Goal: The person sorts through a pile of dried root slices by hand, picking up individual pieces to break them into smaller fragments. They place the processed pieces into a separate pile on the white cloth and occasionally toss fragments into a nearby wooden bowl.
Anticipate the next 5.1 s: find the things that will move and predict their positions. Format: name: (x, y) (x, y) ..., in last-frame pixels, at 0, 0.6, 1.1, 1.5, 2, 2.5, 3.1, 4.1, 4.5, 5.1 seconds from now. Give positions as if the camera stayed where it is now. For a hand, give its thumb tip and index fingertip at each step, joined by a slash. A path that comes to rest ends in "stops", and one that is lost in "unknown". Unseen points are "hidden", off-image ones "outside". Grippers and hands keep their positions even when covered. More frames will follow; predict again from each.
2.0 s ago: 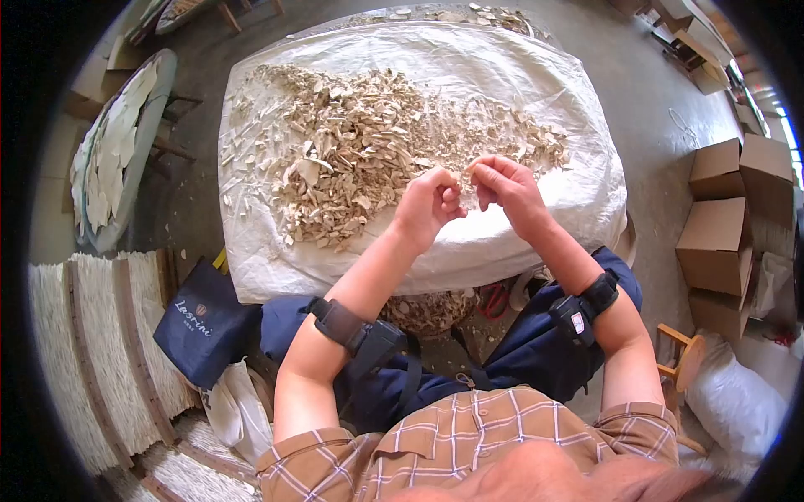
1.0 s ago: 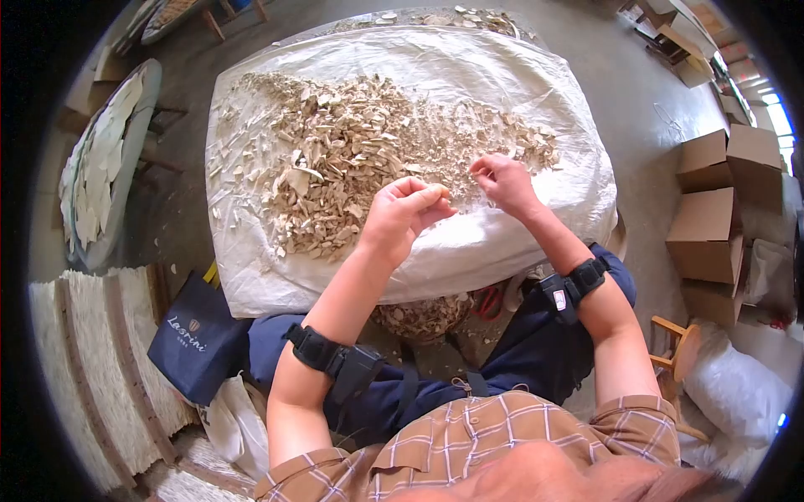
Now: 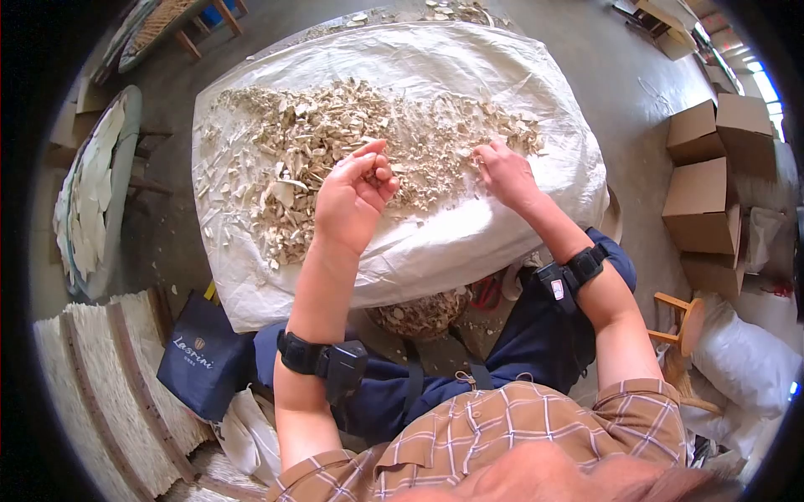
handful of small dried root fragments: (373, 178) (360, 178) (387, 185) (389, 185) (390, 187) (388, 190) hidden hidden hidden (438, 216)
small dried root chip: hidden hidden hidden hidden hidden (467, 151) (442, 169) hidden hidden hidden
left hand: (369, 158)/(380, 143) (354, 157)/(364, 140) (384, 165)/(395, 151) (386, 163)/(397, 152) (389, 167)/(398, 154) (387, 172)/(397, 160) (430, 178)/(428, 178) (442, 193)/(448, 192) (453, 204)/(473, 206) (434, 192)/(447, 198)
right hand: (484, 163)/(480, 157) (473, 161)/(479, 159) (489, 155)/(489, 157) (476, 163)/(476, 161) (472, 157)/(474, 158) (468, 157)/(474, 160) (453, 167)/(448, 165) (485, 216)/(475, 206) (464, 221)/(461, 215) (496, 164)/(492, 160)

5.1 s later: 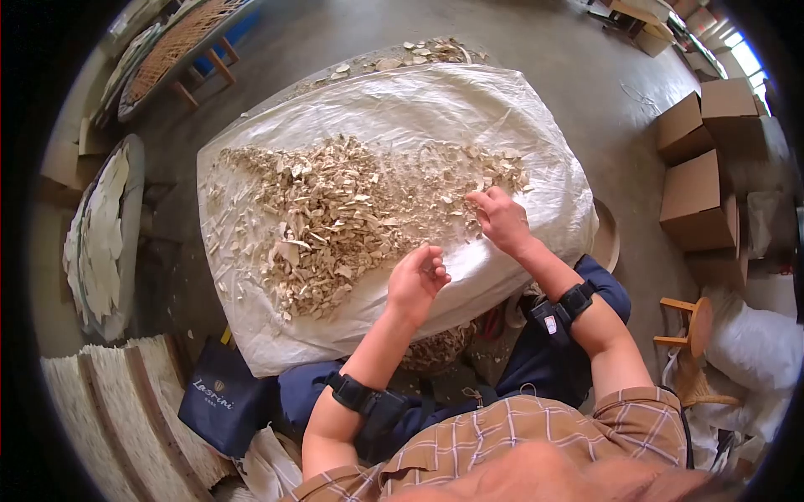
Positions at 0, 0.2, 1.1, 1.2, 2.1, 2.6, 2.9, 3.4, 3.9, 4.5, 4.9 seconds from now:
handful of small dried root fragments: (428, 269) (423, 268) (401, 253) (400, 251) (355, 243) (351, 243) stops
left hand: (423, 246)/(435, 251) (418, 246)/(430, 251) (394, 232)/(407, 237) (393, 230)/(404, 234) (344, 223)/(356, 226) (339, 222)/(351, 225) stops
right hand: (481, 210)/(477, 206) (476, 212)/(467, 204) (494, 206)/(493, 199) (488, 210)/(485, 204) (453, 215)/(448, 215) (463, 201)/(459, 199) (458, 207)/(450, 198) (459, 198)/(452, 190) (443, 205)/(436, 200) (450, 198)/(452, 195) (440, 205)/(444, 205)

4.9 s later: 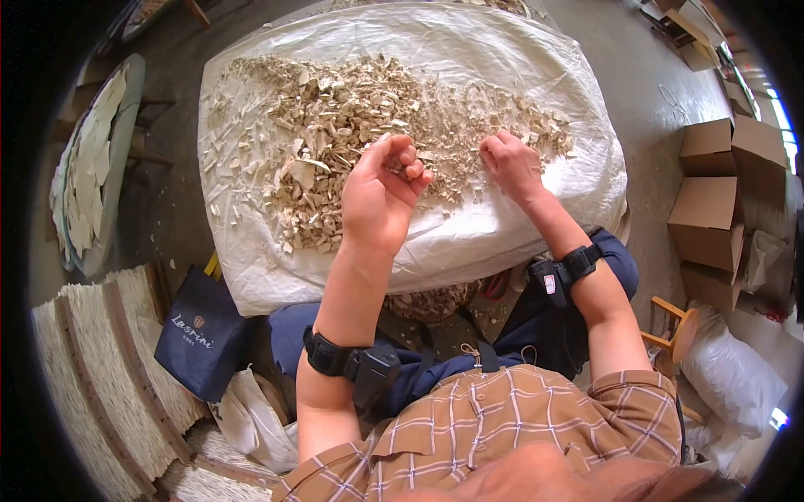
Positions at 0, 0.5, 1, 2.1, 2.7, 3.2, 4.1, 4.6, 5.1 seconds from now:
handful of small dried root fragments: (396, 164) (437, 182) (388, 165) (386, 158) (389, 159) (385, 164) hidden hidden hidden
small tan root slice: hidden hidden hidden hidden hidden (504, 138) (463, 163) (476, 173) (480, 174)
left hand: (385, 138)/(402, 143) (430, 161)/(449, 156) (370, 144)/(389, 133) (364, 135)/(388, 124) (366, 135)/(389, 125) (367, 138)/(388, 130) (461, 168)/(462, 167) (469, 173)/(471, 176) (473, 171)/(480, 173)
right hand: (487, 149)/(491, 150) (480, 161)/(477, 158) (463, 201)/(460, 197) (523, 145)/(519, 134) (496, 158)/(498, 156) (512, 138)/(502, 135) (474, 168)/(461, 158) (485, 176)/(482, 174) (493, 168)/(481, 170)

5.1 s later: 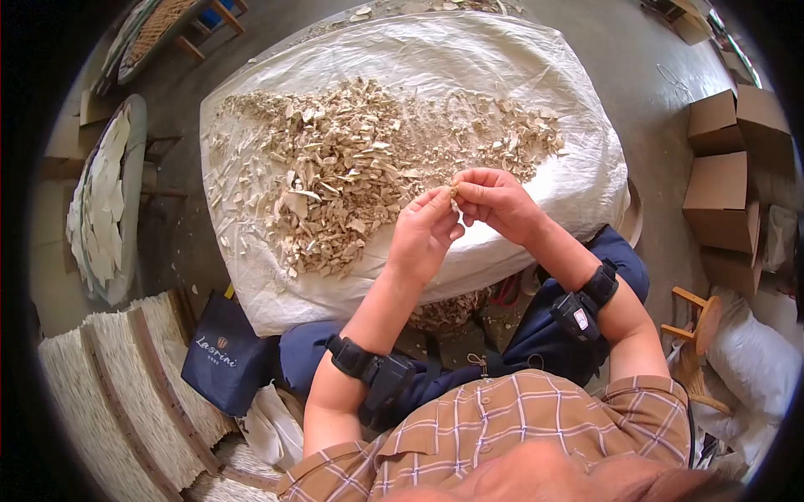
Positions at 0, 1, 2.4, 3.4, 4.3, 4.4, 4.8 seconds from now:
small dried root chip: hidden hidden (445, 207) (443, 184) (362, 174) stops
left hand: (445, 189)/(451, 190) (408, 181)/(423, 176) (357, 170)/(379, 158) (426, 187)/(442, 190) (361, 178)/(368, 190) (359, 176)/(367, 190) (355, 175)/(366, 188)
right hand: (464, 184)/(453, 187) (514, 168)/(511, 164) (450, 204)/(453, 204) (450, 179)/(449, 181) (466, 172)/(462, 170) (454, 182)/(447, 180) (456, 171)/(457, 170)

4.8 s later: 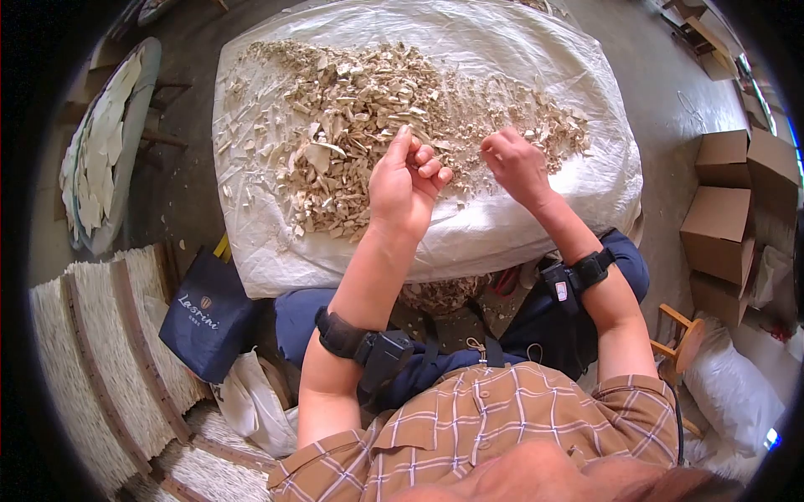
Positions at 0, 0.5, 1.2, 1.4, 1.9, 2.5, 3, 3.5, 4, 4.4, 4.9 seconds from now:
handful of small dried root fragments: hidden hidden hidden hidden hidden (453, 187) (415, 169) (410, 159) (413, 161) (415, 162) (460, 189)
left hand: (402, 130)/(412, 145) (411, 135)/(425, 128) (418, 134)/(432, 124) (420, 136)/(434, 126) (442, 148)/(459, 145) (449, 164)/(465, 164) (404, 143)/(422, 138) (395, 135)/(413, 128) unknown
right hand: (493, 149)/(494, 148) (489, 152)/(488, 154) (492, 153)/(497, 156) (492, 155)/(497, 157) (506, 145)/(503, 150) (503, 152)/(498, 147) (495, 149)/(476, 130) (507, 143)/(501, 132) (497, 141)/(495, 140) (507, 133)/(506, 132) (487, 171)/(483, 163)

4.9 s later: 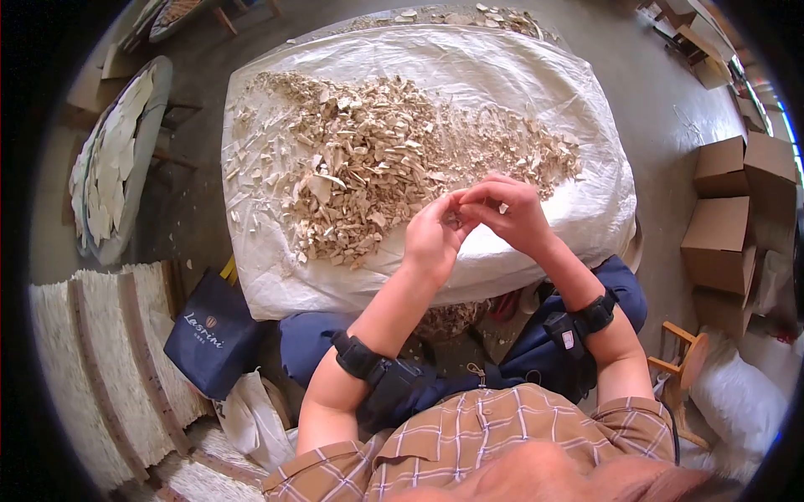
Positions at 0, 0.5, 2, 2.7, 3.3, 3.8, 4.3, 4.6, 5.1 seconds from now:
handful of small dried root fragments: (452, 218) (454, 197) (479, 182) (663, 235) (618, 262) (618, 262) hidden hidden hidden
left hand: (444, 195)/(464, 191) (439, 181)/(461, 168) (335, 154)/(364, 134) (394, 170)/(414, 163) (409, 178)/(428, 173) (416, 179)/(426, 165) (384, 179)/(391, 156) (381, 180)/(384, 155) (372, 173)/(375, 154)
right hand: (474, 202)/(470, 194) (475, 165)/(442, 161) (490, 155)/(468, 150) (675, 225)/(673, 216) (661, 271)/(641, 271) (686, 247)/(675, 239) (661, 105)/(634, 90) (565, 143)/(544, 134) (501, 174)/(488, 165)

